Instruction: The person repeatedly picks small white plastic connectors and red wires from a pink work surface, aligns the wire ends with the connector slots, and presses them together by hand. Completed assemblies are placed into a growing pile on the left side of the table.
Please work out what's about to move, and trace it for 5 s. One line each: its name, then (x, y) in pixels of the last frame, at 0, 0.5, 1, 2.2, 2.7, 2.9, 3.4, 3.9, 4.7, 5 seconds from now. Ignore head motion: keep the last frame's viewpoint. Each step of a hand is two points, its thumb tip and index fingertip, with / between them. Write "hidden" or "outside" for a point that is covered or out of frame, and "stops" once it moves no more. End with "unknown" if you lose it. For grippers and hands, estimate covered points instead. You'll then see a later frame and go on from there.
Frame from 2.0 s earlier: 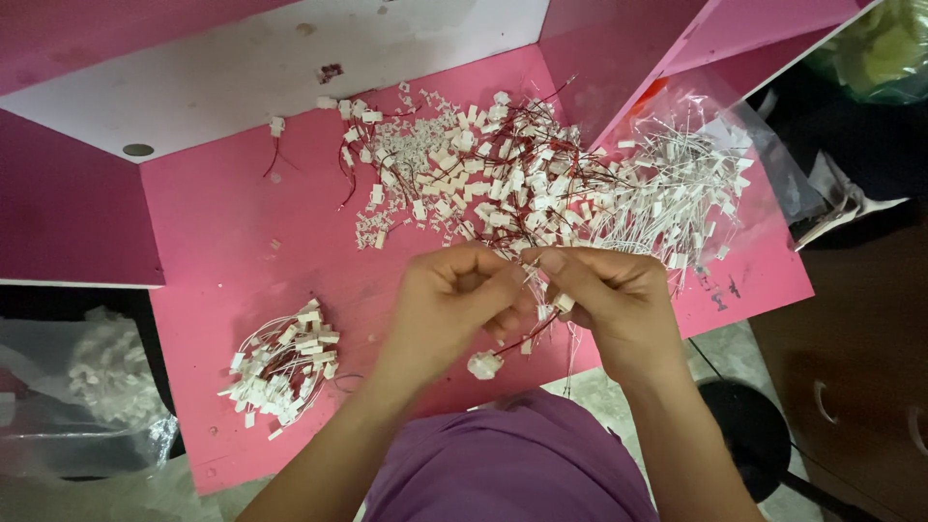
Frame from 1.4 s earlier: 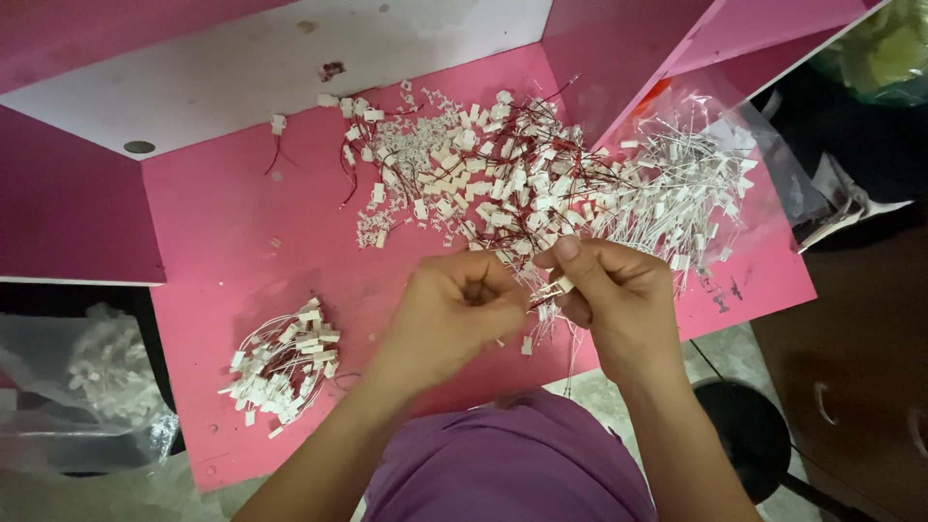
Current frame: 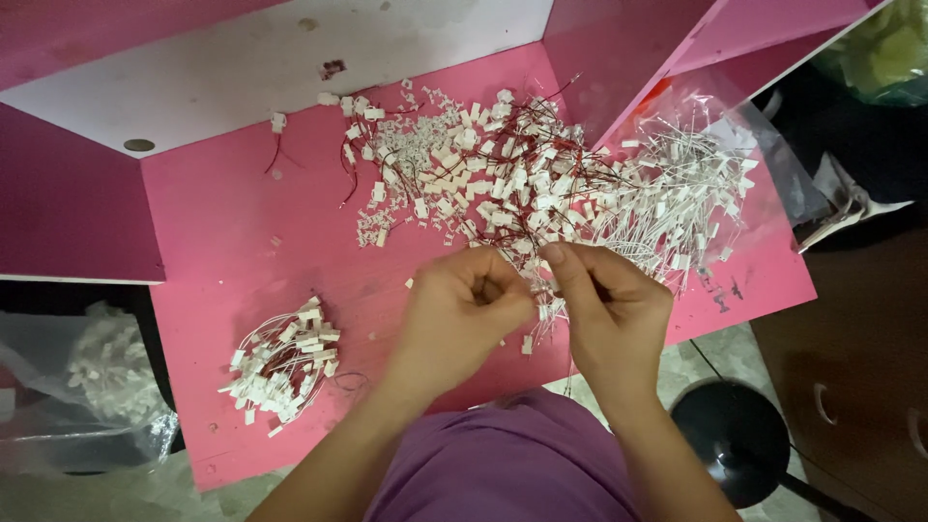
white connector with red and white wires: (542, 287) (536, 282) (531, 282) (519, 278) (499, 303) (495, 311) (503, 299) (510, 297) (510, 301) (503, 289)
left hand: (527, 298)/(521, 303) (530, 294)/(528, 303) (521, 295)/(515, 302) (509, 282)/(503, 284) (435, 262)/(436, 256) (373, 240)/(368, 236) (413, 222)/(407, 227) (499, 279)/(499, 266) (510, 299)/(515, 270) (503, 298)/(507, 271)
right hand: (557, 254)/(552, 251) (546, 254)/(533, 258) (540, 260)/(532, 258) (532, 270)/(513, 271) (529, 283)/(516, 288) (521, 289)/(512, 295) (531, 276)/(520, 287) (521, 278)/(508, 282) (529, 287)/(515, 285) (527, 279)/(519, 274)

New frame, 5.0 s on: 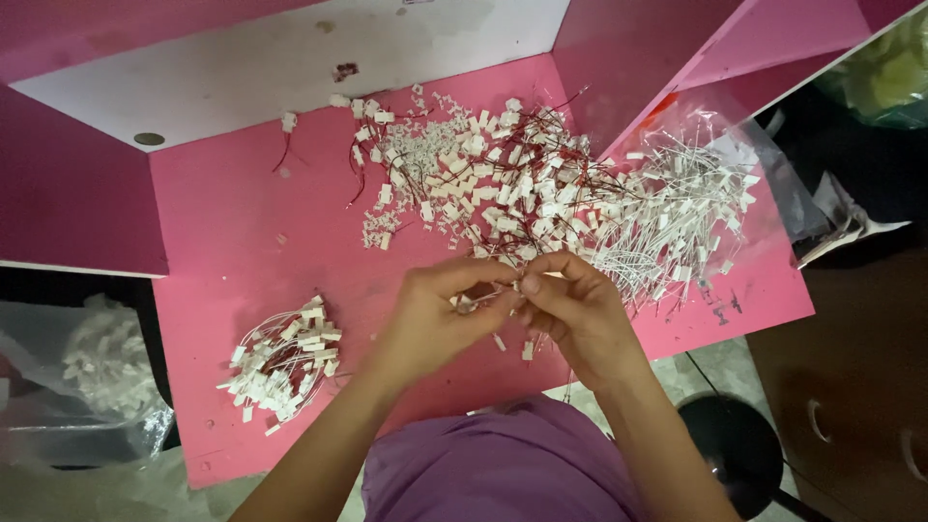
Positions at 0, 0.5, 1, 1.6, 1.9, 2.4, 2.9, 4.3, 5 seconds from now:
white connector with red and white wires: (510, 290) (521, 286) (509, 290) (406, 294) (287, 325) hidden hidden hidden hidden
left hand: (511, 299)/(515, 272) (506, 301)/(517, 275) (499, 302)/(502, 275) (390, 308)/(398, 291) (290, 324)/(280, 310) (419, 290)/(416, 288) (432, 218)/(419, 228) (490, 309)/(503, 317) (493, 312)/(505, 336)
right hand: (534, 281)/(526, 276) (541, 273)/(542, 279) (526, 278)/(526, 283) (494, 286)/(487, 284) (498, 341)/(501, 337) (462, 352)/(456, 334) (454, 353)/(452, 332) (516, 283)/(495, 286) (508, 280)/(501, 285)

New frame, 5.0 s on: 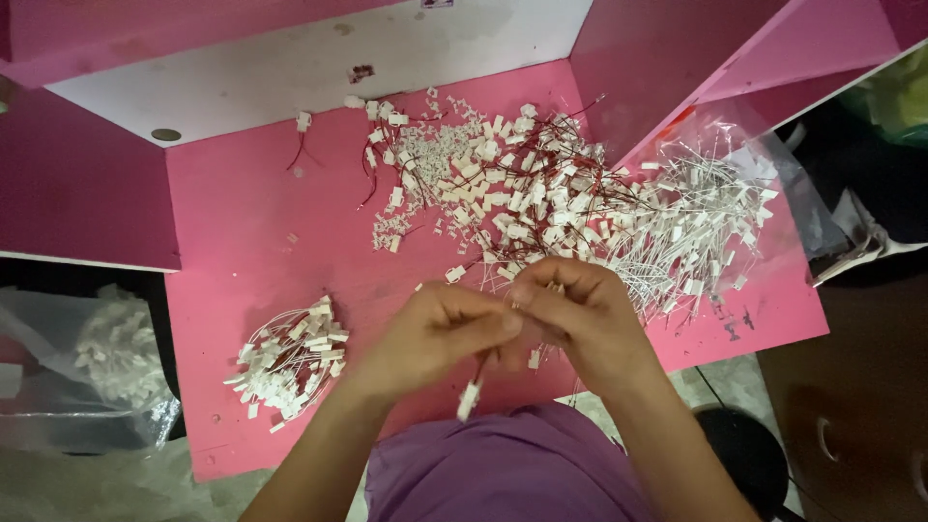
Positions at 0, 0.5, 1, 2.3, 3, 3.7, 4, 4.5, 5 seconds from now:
small white connector housing: hidden (530, 296) (530, 309) (522, 326) (536, 319) (525, 315) stops
red wire with white plug: (476, 380) (500, 311) (508, 314) (507, 322) (513, 332) (510, 319) stops
left hand: (512, 322)/(523, 346) (487, 312)/(500, 307) (490, 334)/(503, 334) (500, 333)/(510, 338) (502, 345)/(501, 358) (505, 334)/(510, 343) (510, 329)/(506, 338) (502, 334)/(508, 340) (506, 338)/(499, 343)
right hand: (526, 290)/(519, 295) (539, 292)/(513, 254) (543, 312)/(524, 297) (527, 352)/(502, 322) (554, 311)/(538, 294) (537, 312)/(533, 296) (531, 315)/(531, 297) (538, 312)/(533, 295) (543, 312)/(532, 296)

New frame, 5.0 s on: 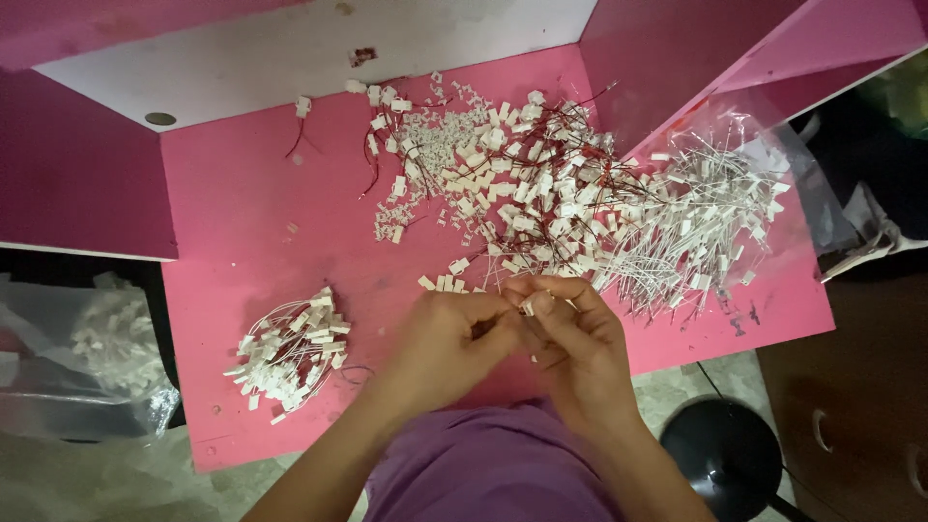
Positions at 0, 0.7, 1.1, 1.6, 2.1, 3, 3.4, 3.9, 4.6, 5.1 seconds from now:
small white connector housing: (528, 307) (535, 303) (530, 310) (523, 329) (534, 307) (534, 312) (523, 310) (529, 305) (530, 315) (533, 303)
red wire with white plug: (515, 310) (510, 308) (513, 313) (465, 360) (499, 321) (480, 313) (490, 323) (508, 305) hidden hidden
left hand: (510, 327)/(503, 332) (509, 312)/(512, 296) (508, 316)/(517, 316) (490, 334)/(499, 333) (521, 316)/(515, 301) (436, 230)/(438, 225) (459, 239)/(457, 237) (511, 298)/(524, 285) (513, 301)/(520, 285) (516, 321)/(526, 292)
right hand: (548, 301)/(538, 285) (551, 289)/(541, 285) (539, 292)/(528, 299) (535, 308)/(517, 329) (552, 287)/(528, 296) (524, 324)/(518, 307) (529, 295)/(518, 308) (540, 289)/(523, 300) (539, 300)/(523, 299) (554, 289)/(547, 287)

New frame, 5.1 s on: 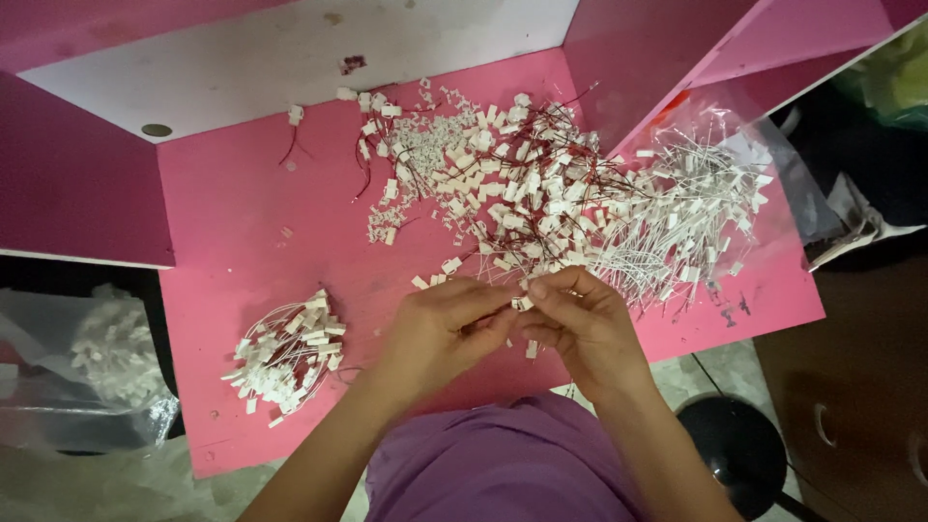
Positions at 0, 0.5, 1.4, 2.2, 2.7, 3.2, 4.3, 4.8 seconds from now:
small white connector housing: (523, 303) (521, 299) (533, 314) (579, 316) (579, 331) (556, 322) (537, 312) (553, 319)
red wire with white plug: hidden hidden (522, 393) (553, 353) (563, 364) (560, 360) (532, 365) (557, 343)
white wire with white plug: hidden hidden (505, 296) (495, 346) (495, 376) (494, 376) (479, 365) (481, 370)
left hand: (506, 320)/(515, 291) (507, 313)/(508, 289) (495, 296)/(498, 291) (521, 302)/(533, 305) (534, 346)/(548, 359) (535, 333)/(548, 360) (522, 322)/(533, 328) (519, 339)/(523, 347)
right hand: (544, 289)/(537, 287) (538, 286)/(536, 289) (541, 324)/(531, 338) (570, 280)/(549, 276) (561, 296)/(551, 299) (554, 297)/(553, 303) (546, 300)/(542, 302) (556, 283)/(545, 295)

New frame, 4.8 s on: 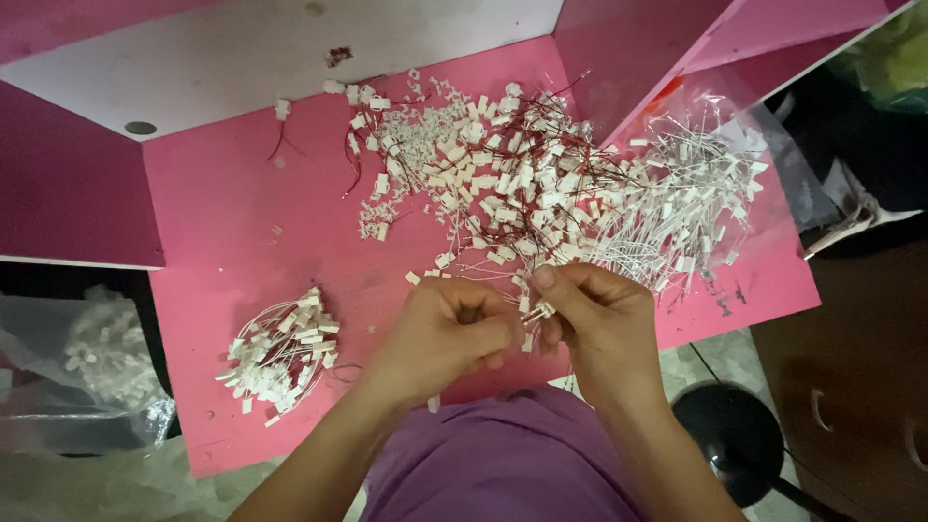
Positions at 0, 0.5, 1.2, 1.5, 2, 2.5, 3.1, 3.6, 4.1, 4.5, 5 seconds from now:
small white connector housing: (544, 309) (527, 299) (519, 302) (515, 297) (554, 310) (529, 324) (546, 317) (532, 310) (482, 298) (496, 283) (476, 297)
white wire with white plug: (471, 362) (509, 299) (513, 321) (515, 328) (517, 340) (491, 359) (508, 347) (497, 342) (438, 347) (466, 295) hidden
left hand: (510, 331)/(514, 338) (511, 312)/(515, 326) (505, 313)/(509, 304) (502, 304)/(502, 302) (416, 289)/(416, 288) (449, 232)/(448, 211) (417, 207)/(422, 199) (410, 242)/(409, 241) (471, 286)/(468, 262) (481, 304)/(488, 267) (471, 316)/(464, 294)
right hand: (546, 273)/(536, 285) (541, 285)/(522, 277) (532, 288)/(521, 280) (528, 285)/(515, 278) (563, 289)/(552, 302) (531, 301)/(523, 319) (552, 296)/(542, 307) (533, 285)/(526, 306) (484, 277)/(472, 281) (506, 262)/(504, 260) (492, 276)/(498, 282)

